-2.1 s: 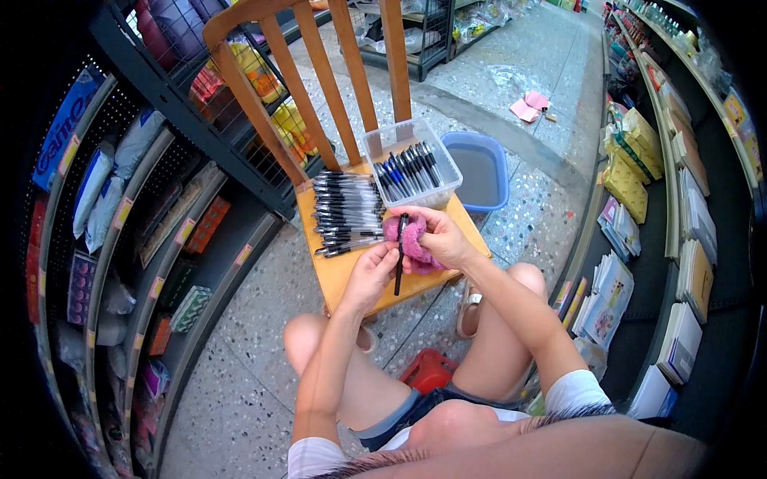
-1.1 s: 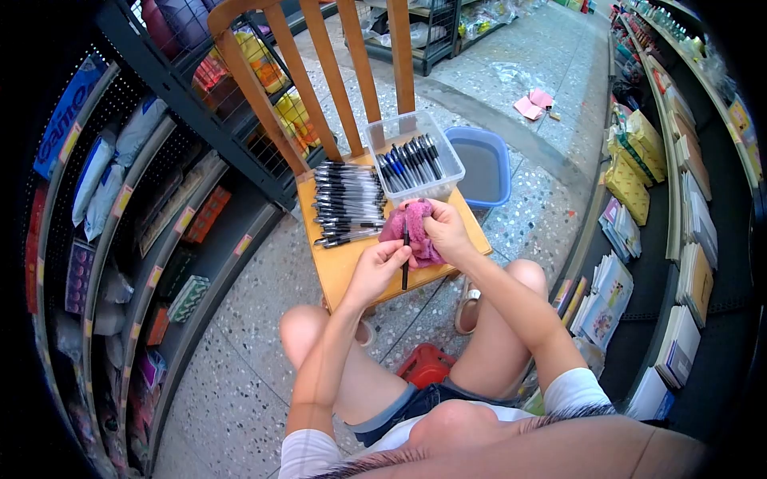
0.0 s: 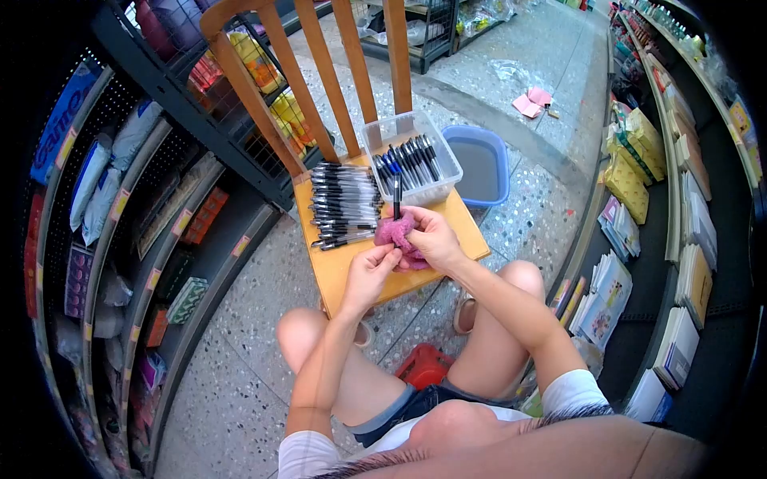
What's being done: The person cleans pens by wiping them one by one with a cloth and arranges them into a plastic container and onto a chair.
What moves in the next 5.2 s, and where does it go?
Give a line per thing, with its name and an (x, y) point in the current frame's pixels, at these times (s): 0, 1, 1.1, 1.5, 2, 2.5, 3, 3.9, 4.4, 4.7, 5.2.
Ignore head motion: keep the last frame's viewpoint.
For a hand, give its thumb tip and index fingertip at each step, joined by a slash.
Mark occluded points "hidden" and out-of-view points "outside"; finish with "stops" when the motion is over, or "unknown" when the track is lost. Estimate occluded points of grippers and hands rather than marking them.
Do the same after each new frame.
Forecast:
pink cloth: (400, 238) (394, 260) (393, 264) (392, 258) (391, 259) (390, 258) (394, 265) (394, 269) (393, 265) (394, 269) (398, 269)
black pen: (397, 212) (384, 253) (383, 259) (388, 264) (385, 264) (381, 258) (376, 253) (360, 244) (376, 254) (361, 245) (357, 240)
left hand: (399, 252)/(406, 255) (355, 224)/(367, 218) (358, 226)/(368, 217) (368, 233)/(374, 224) (364, 229)/(370, 221) (355, 225)/(359, 217) (350, 222)/(357, 211) (329, 218)/(334, 211) (349, 224)/(349, 220) (328, 219)/(332, 213) (321, 218)/(327, 207)
right hand: (400, 227)/(390, 215) (397, 264)/(374, 252) (399, 270)/(373, 261) (392, 261)/(374, 254) (395, 264)/(376, 259) (389, 263)/(370, 257) (394, 271)/(375, 266) (397, 273)/(379, 267) (391, 268)/(374, 264) (392, 271)/(377, 266) (400, 267)/(381, 260)

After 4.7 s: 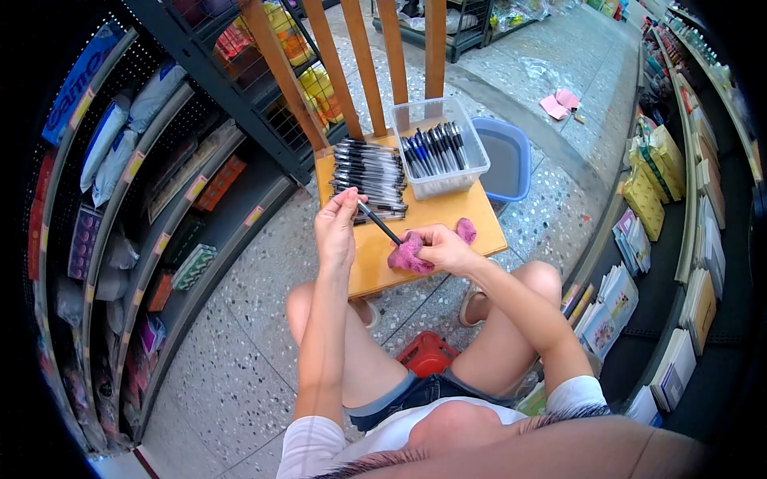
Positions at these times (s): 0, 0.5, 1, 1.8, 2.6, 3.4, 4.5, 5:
pink cloth: (413, 253) (417, 253) (416, 254) (422, 253) (455, 226) stops
black pen: (382, 225) (380, 219) (377, 224) (384, 225) (388, 222) (403, 189) (445, 148) (447, 151)
left hand: (352, 195)/(356, 190) (346, 193)/(352, 183) (341, 198)/(347, 194) (348, 195)/(355, 191) (353, 194)/(359, 188) (369, 160)/(372, 158) (446, 114)/(444, 118) (449, 119)/(446, 123)
right hand: (411, 255)/(397, 248) (419, 252)/(401, 242) (419, 247)/(405, 238) (428, 258)/(416, 245) (424, 250)/(420, 240) (437, 226)/(429, 217) (475, 153)/(475, 151) (476, 151)/(475, 148)

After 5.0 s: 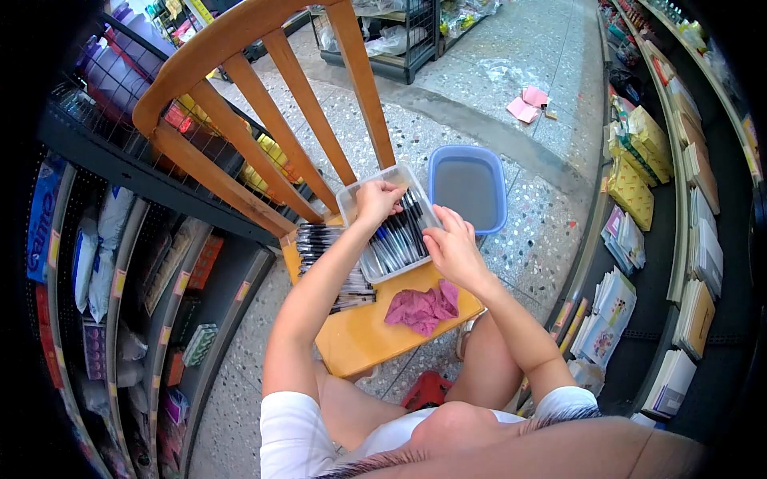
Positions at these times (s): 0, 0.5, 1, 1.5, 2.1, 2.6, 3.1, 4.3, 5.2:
pink cloth: (422, 307) (422, 307) (422, 307) (422, 307) (422, 307) (410, 318) (415, 315) (411, 335) (415, 323)
clear pen with black cap: hidden hidden (333, 317) (330, 323) (338, 340) (368, 338) (386, 336) (370, 334) (397, 344)
left hand: (402, 190)/(400, 192) (364, 207)/(368, 204) (306, 311)/(309, 304) (304, 321)/(308, 314) (322, 332)/(328, 326) (364, 332)/(365, 316) (388, 325)/(391, 308) (365, 328)/(367, 308) (402, 337)/(395, 324)
right hand: (430, 239)/(430, 232) (422, 260)/(420, 248) (366, 321)/(363, 317) (362, 321)/(361, 318) (370, 330)/(365, 322) (422, 317)/(416, 308) (422, 299)/(415, 291) (401, 335)/(388, 328) (413, 311)/(407, 312)

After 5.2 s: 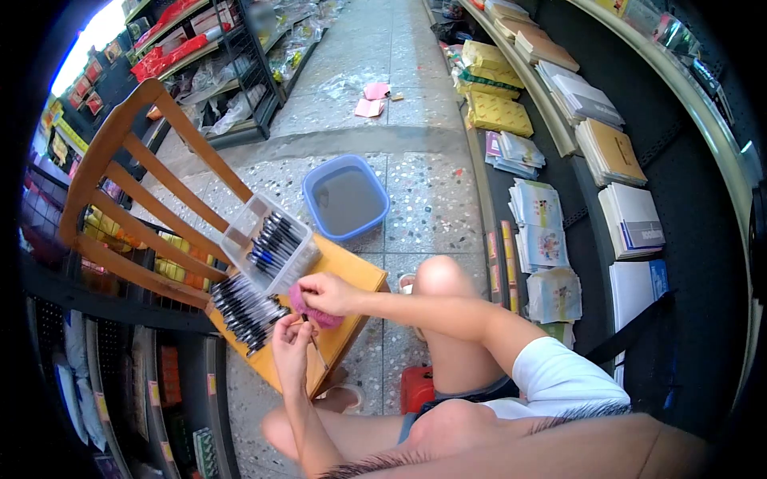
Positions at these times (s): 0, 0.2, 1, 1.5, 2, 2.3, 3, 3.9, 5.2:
pink cloth: (314, 307) (311, 306) (292, 319) (295, 313) (301, 311) (305, 309) (300, 304) (295, 299) (287, 319)
clear pen with black cap: (309, 333) (308, 332) (300, 332) (303, 335) (308, 338) (313, 337) (308, 334) (302, 316) (297, 319)
left hand: (308, 324)/(299, 317) (312, 334)/(307, 330) (307, 340)/(300, 338) (305, 338)/(304, 337) (308, 333)/(306, 334) (313, 331)/(310, 330) (304, 330)/(315, 331) (312, 338)/(309, 333) (305, 332)/(305, 328)
right hand: (302, 295)/(300, 299) (300, 291)/(303, 298) (292, 311)/(285, 308) (291, 299)/(285, 305) (295, 307)/(290, 306) (295, 297)/(296, 303) (290, 302)/(285, 303) (295, 278)/(287, 285) (287, 305)/(281, 310)

